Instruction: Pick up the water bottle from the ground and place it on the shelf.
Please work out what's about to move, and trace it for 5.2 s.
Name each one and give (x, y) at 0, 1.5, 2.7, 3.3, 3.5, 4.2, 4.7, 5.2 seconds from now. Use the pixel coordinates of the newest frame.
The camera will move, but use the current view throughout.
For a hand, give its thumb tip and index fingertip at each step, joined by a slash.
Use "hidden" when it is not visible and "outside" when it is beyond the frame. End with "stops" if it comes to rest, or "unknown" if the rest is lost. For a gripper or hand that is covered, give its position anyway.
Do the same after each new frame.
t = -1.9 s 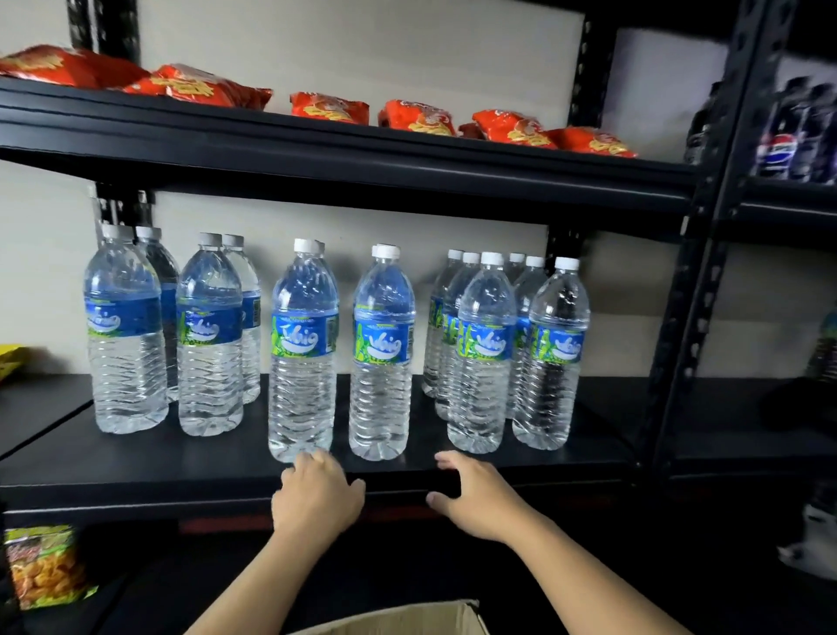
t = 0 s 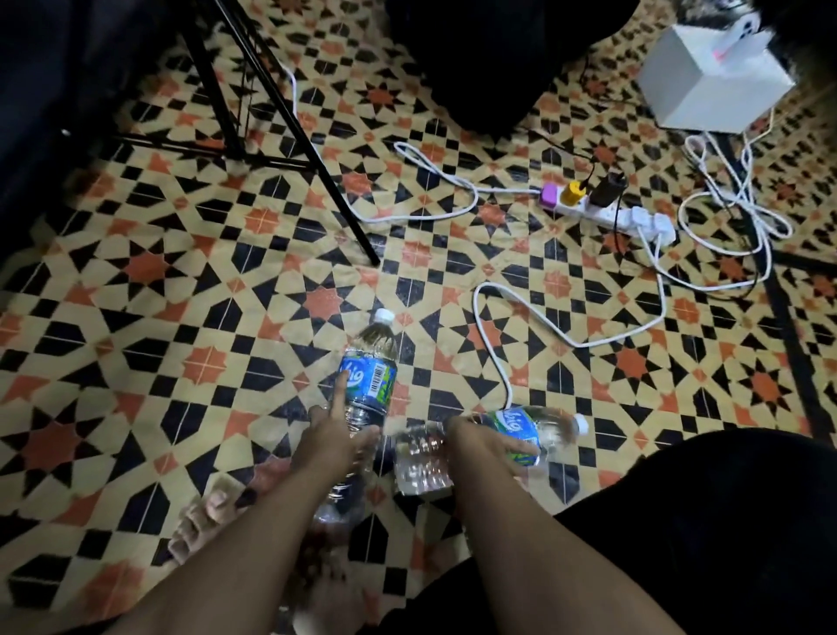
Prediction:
clear water bottle with blue label: (360, 408) outside hidden hidden hidden hidden hidden hidden
clear water bottle with blue label: (490, 444) (211, 301) hidden hidden hidden hidden hidden hidden
left hand: (374, 425)/(335, 367) outside unknown
right hand: (431, 425)/(499, 437) (84, 349)/(261, 239) unknown

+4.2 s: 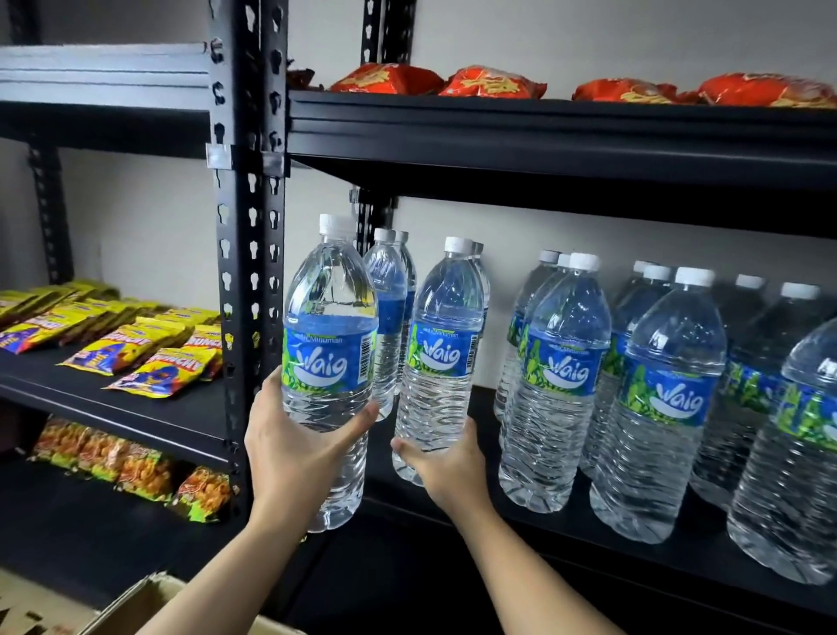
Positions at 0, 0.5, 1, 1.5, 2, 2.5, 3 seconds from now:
clear water bottle with blue label: (327, 377) (331, 374) (337, 356) (343, 347) stops
left hand: (376, 406)/(302, 366) (377, 403)/(304, 361) (383, 384)/(313, 345) (377, 370)/(325, 347) (365, 433)/(336, 402) (374, 424)/(342, 397) (375, 442)/(336, 408)
right hand: (392, 441)/(443, 412) (394, 441)/(447, 410) (395, 473)/(442, 424) (398, 473)/(445, 429) (406, 459)/(454, 413) stops

